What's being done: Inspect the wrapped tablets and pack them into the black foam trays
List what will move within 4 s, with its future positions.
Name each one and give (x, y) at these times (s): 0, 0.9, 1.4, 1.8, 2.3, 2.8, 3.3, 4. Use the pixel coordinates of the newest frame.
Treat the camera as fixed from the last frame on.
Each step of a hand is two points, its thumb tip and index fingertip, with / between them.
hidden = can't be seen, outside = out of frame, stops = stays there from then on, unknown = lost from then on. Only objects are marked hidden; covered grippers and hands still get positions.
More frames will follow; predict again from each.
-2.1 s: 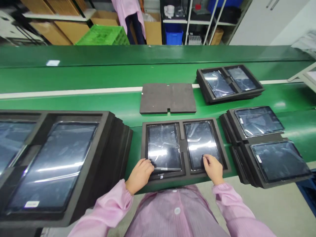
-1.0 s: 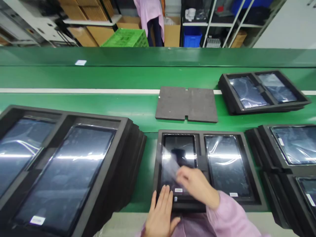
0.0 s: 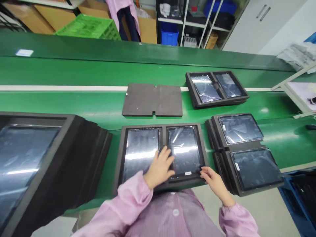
film-wrapped tablet: (185, 151) (185, 152) (186, 150) (185, 154) (185, 154) (183, 154) (170, 161) (143, 157)
left hand: (171, 169)/(173, 156) (172, 162)/(176, 158) (171, 160)/(171, 164) (167, 153)/(171, 143) (163, 154)/(171, 143) (172, 178)/(180, 176) (125, 175)/(132, 168) (123, 170)/(121, 161)
right hand: (202, 172)/(200, 169) (190, 130)/(190, 128) (206, 164)/(198, 164) (196, 172)/(189, 173) (199, 130)/(190, 134) (189, 148)/(195, 144) (181, 150)/(183, 142) (150, 144)/(154, 143)

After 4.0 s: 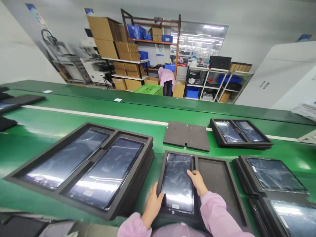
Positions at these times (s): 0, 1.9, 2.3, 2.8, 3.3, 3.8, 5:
film-wrapped tablet: (177, 186) (183, 182) (186, 182) (184, 178) (183, 180) stops
film-wrapped tablet: (179, 181) (180, 176) (183, 178) (181, 173) (180, 175) (180, 175) (180, 179)
right hand: (186, 169)/(188, 171) (187, 181)/(188, 178) (184, 166)/(184, 168) (182, 152)/(181, 148) (181, 151)/(180, 148) (181, 155)/(181, 148) (185, 175)/(185, 164)

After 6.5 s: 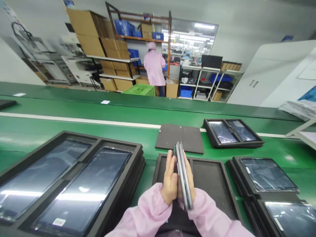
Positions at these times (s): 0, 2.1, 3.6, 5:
film-wrapped tablet: (186, 175) (237, 189) (205, 204) (218, 186)
film-wrapped tablet: (181, 176) (244, 189) hidden (258, 208)
left hand: (174, 174)/(174, 158) (231, 222)/(224, 213) (188, 211)/(185, 208) (206, 217)/(206, 200)
right hand: (183, 170)/(180, 156) (264, 162)/(247, 162) (228, 203)/(219, 198) (216, 210)/(214, 219)

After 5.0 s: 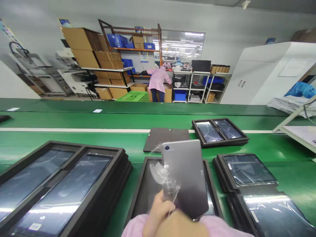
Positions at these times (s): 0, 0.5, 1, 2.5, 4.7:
black foam tray: (170, 194) (170, 194) (170, 194) (216, 186) (218, 130)
film-wrapped tablet: (185, 179) (181, 182) (175, 190) (192, 169) (209, 129)
film-wrapped tablet: (209, 197) (209, 197) (209, 197) (262, 205) (236, 123)
right hand: (175, 200)/(175, 209) (182, 205)/(184, 209) (184, 181)/(183, 172) (274, 228)/(266, 217) (248, 133)/(241, 136)

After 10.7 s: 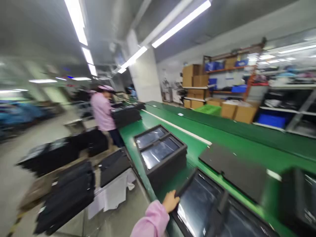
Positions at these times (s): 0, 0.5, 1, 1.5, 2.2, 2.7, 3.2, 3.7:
black foam tray: (220, 214) (216, 232) (215, 235) (214, 233) stops
film-wrapped tablet: (197, 204) (196, 208) (195, 214) (196, 204) (196, 210) (194, 209) stops
film-wrapped tablet: (244, 227) outside (237, 227) (237, 227) (237, 227) (237, 227) outside outside
left hand: (179, 200)/(179, 194) (173, 201)/(177, 195) (181, 198)/(181, 188) (183, 197)/(185, 201) (190, 188)/(189, 173) (190, 186)/(186, 172) outside outside

